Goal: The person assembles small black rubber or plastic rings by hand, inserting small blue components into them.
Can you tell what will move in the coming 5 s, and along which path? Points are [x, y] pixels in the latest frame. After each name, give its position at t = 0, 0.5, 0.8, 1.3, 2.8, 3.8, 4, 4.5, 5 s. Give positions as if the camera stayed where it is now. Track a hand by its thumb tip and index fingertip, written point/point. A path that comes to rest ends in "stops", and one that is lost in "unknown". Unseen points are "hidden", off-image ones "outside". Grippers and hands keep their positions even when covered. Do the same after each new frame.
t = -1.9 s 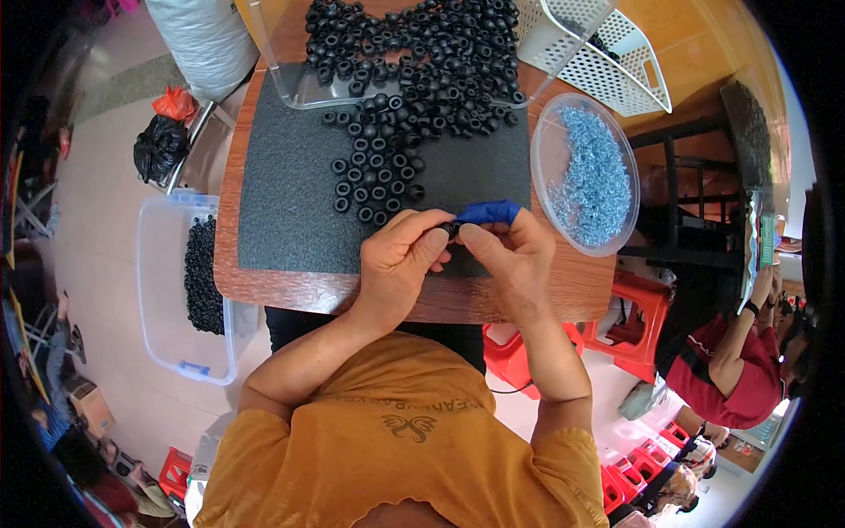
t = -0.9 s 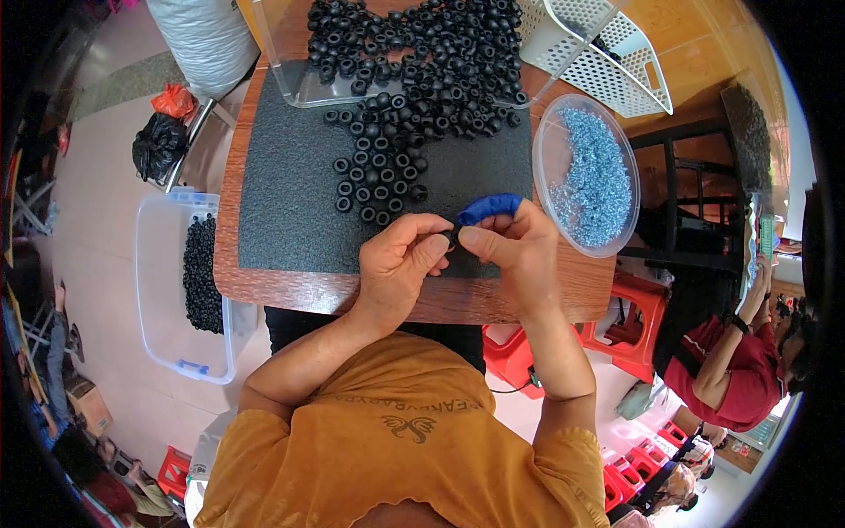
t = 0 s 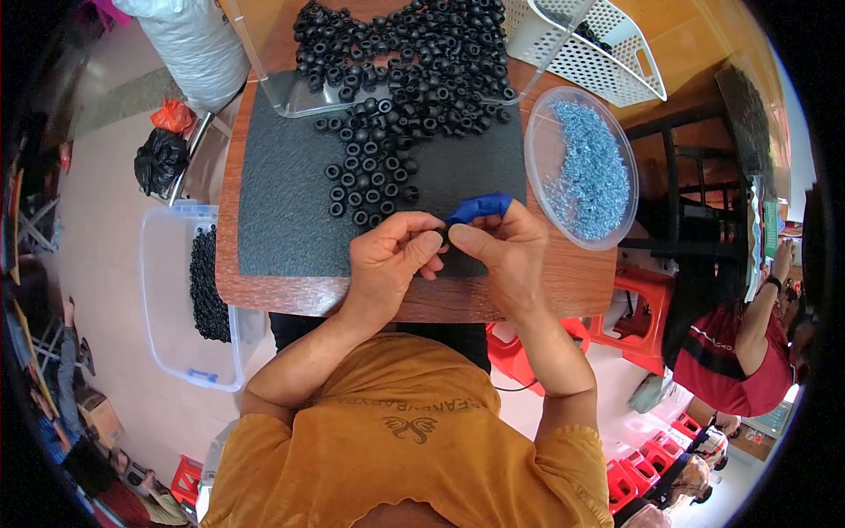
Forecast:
black round plastic ring: [442, 238] [442, 239] [443, 238] [440, 227] [437, 239] [425, 240] [423, 239] hidden hidden
left hand: [436, 236]/[441, 225] [437, 235]/[441, 232] [433, 232]/[437, 234] [430, 219]/[436, 223] [429, 235]/[439, 239] [423, 228]/[432, 257] [417, 227]/[429, 251] [374, 204]/[378, 192] [409, 226]/[426, 207]
right hand: [457, 228]/[464, 218] [452, 241]/[457, 236] [454, 246]/[464, 234] [427, 255]/[454, 216] [437, 256]/[458, 256] [430, 256]/[457, 262] [427, 248]/[459, 261] [592, 41]/[612, 64] [591, 73]/[606, 83]

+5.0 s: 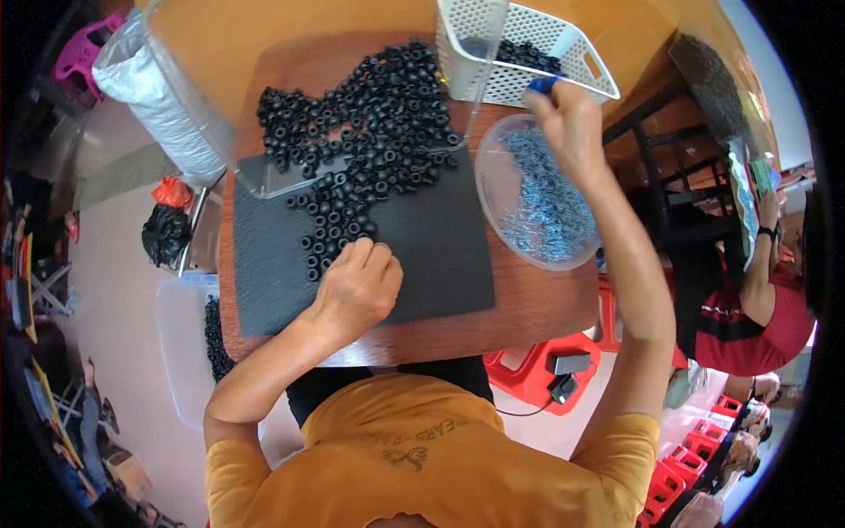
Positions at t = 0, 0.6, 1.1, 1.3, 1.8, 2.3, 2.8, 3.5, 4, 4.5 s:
small bluish metal spring: hidden hidden hidden hidden hidden hidden [434, 228] [426, 227] [388, 253] [388, 253]
small bluish metal spring: hidden hidden hidden hidden hidden hidden [439, 225] [431, 226] [428, 231] [414, 267]
left hand: [382, 278]/[394, 260] [397, 283]/[406, 266] [402, 292]/[413, 277] [403, 290]/[412, 274] [400, 288]/[411, 271] [404, 285]/[411, 271] [401, 298]/[408, 277] unknown
right hand: [530, 98]/[549, 103] [516, 204]/[524, 199] [519, 199]/[528, 197] [515, 203]/[522, 200] [513, 189]/[526, 189] [508, 199]/[514, 196] [456, 212]/[461, 204] [442, 225]/[453, 218] [441, 235]/[448, 226] [425, 268]/[428, 249]

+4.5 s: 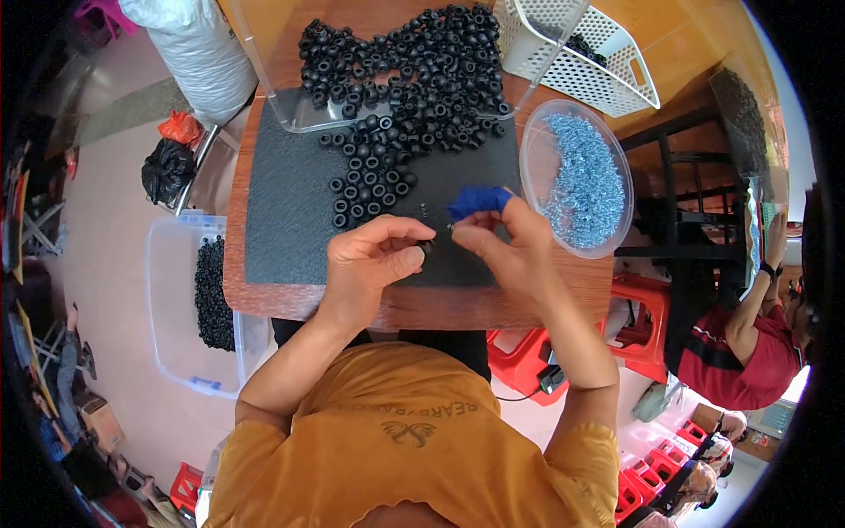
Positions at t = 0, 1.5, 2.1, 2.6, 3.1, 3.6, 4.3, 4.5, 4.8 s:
black round plastic ring: [424, 247] [439, 251] [436, 253] [436, 249] [426, 249] [430, 242] [442, 234] [441, 235] [443, 241]
black round plastic ring: hidden hidden hidden [447, 199] [428, 190] stops
left hand: [424, 254]/[426, 230] [437, 257]/[438, 237] [435, 258]/[437, 240] [434, 252]/[433, 233] [424, 254]/[423, 236] [428, 244]/[430, 228] [438, 237]/[433, 218] [438, 239]/[434, 220] [439, 246]/[438, 225]
right hand: [461, 232]/[467, 212] [470, 150]/[465, 130] [457, 182]/[467, 175] [461, 218]/[471, 204] [463, 232]/[465, 221] [466, 242]/[475, 225] [449, 261]/[458, 249] [452, 263]/[457, 253] [485, 247]/[499, 229]

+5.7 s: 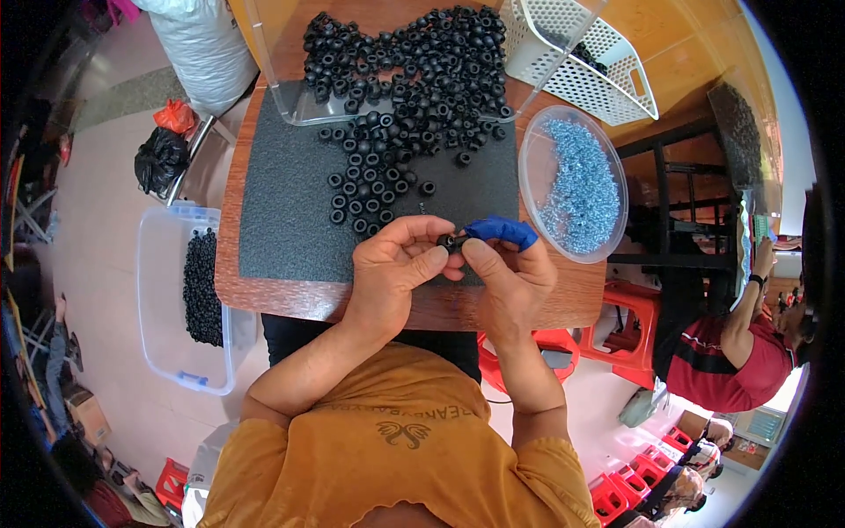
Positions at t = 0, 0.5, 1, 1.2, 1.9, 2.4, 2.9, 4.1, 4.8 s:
left hand: [444, 249]/[447, 223] [444, 251]/[447, 228] [446, 254]/[453, 231] [447, 255]/[453, 233] [449, 256]/[454, 235] [445, 255]/[448, 238] [446, 251]/[449, 232] [450, 256]/[456, 239] [451, 252]/[460, 245]

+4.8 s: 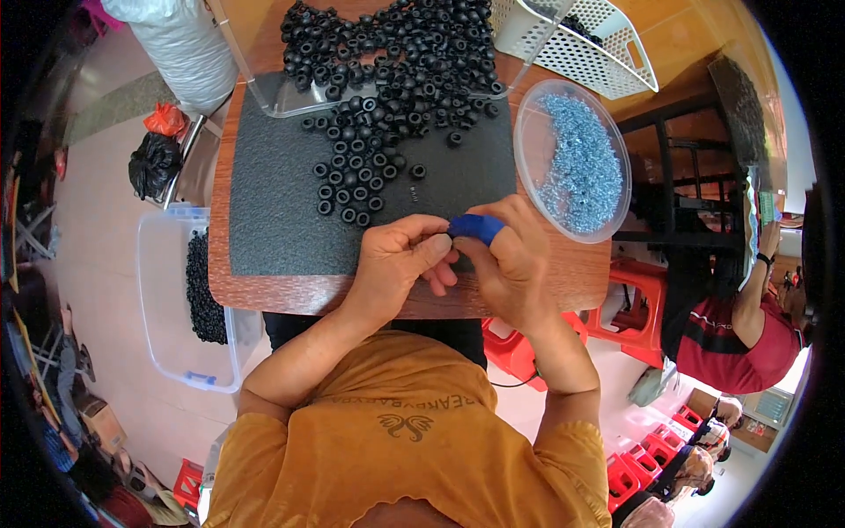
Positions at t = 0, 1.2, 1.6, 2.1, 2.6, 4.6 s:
black round plastic ring: [417, 172] [417, 172] [417, 172] [417, 172] [417, 172] [433, 204]
left hand: [445, 239]/[456, 231] [442, 237]/[450, 237] [445, 229]/[454, 230] [446, 231]/[454, 234] [441, 237]/[455, 241] [429, 191]/[432, 181]
right hand: [464, 242]/[468, 229] [465, 250]/[475, 230] [446, 258]/[466, 235] [448, 254]/[467, 248] [447, 254]/[466, 248] [474, 207]/[478, 190]

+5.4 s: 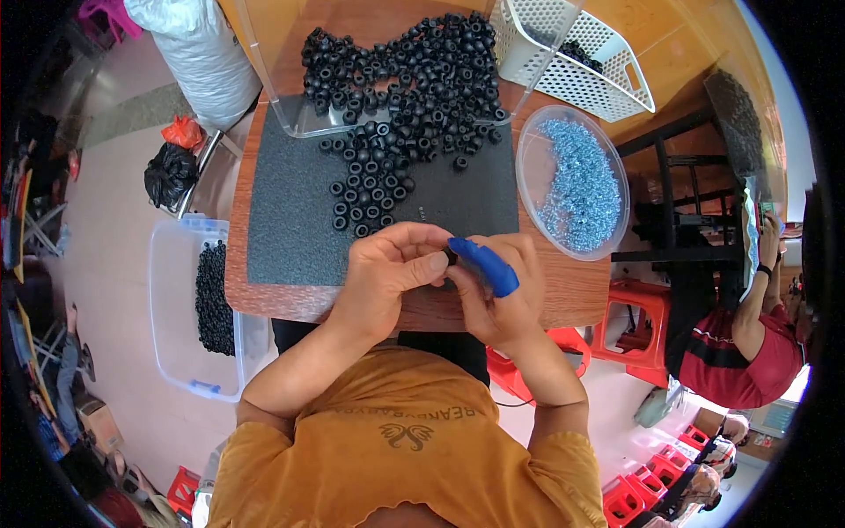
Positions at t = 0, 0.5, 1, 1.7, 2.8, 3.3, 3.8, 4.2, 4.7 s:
black round plastic ring: [449, 256] [438, 262] [427, 263] [401, 256] [435, 263] [434, 257] [437, 259] [436, 257] [436, 230]
left hand: [445, 259]/[445, 236] [445, 269]/[438, 234] [429, 266]/[434, 254] [404, 261]/[407, 243] [436, 268]/[442, 252] [434, 263]/[438, 250] [435, 266]/[440, 251] [434, 264]/[439, 249] [433, 231]/[438, 221]
right hand: [457, 268]/[462, 244] [456, 275]/[456, 256] [448, 279]/[454, 261] [432, 222]/[441, 213] [445, 257]/[453, 252] [460, 177]/[468, 165] [475, 160]/[479, 154] [473, 192]/[481, 182] [445, 248]/[458, 225]

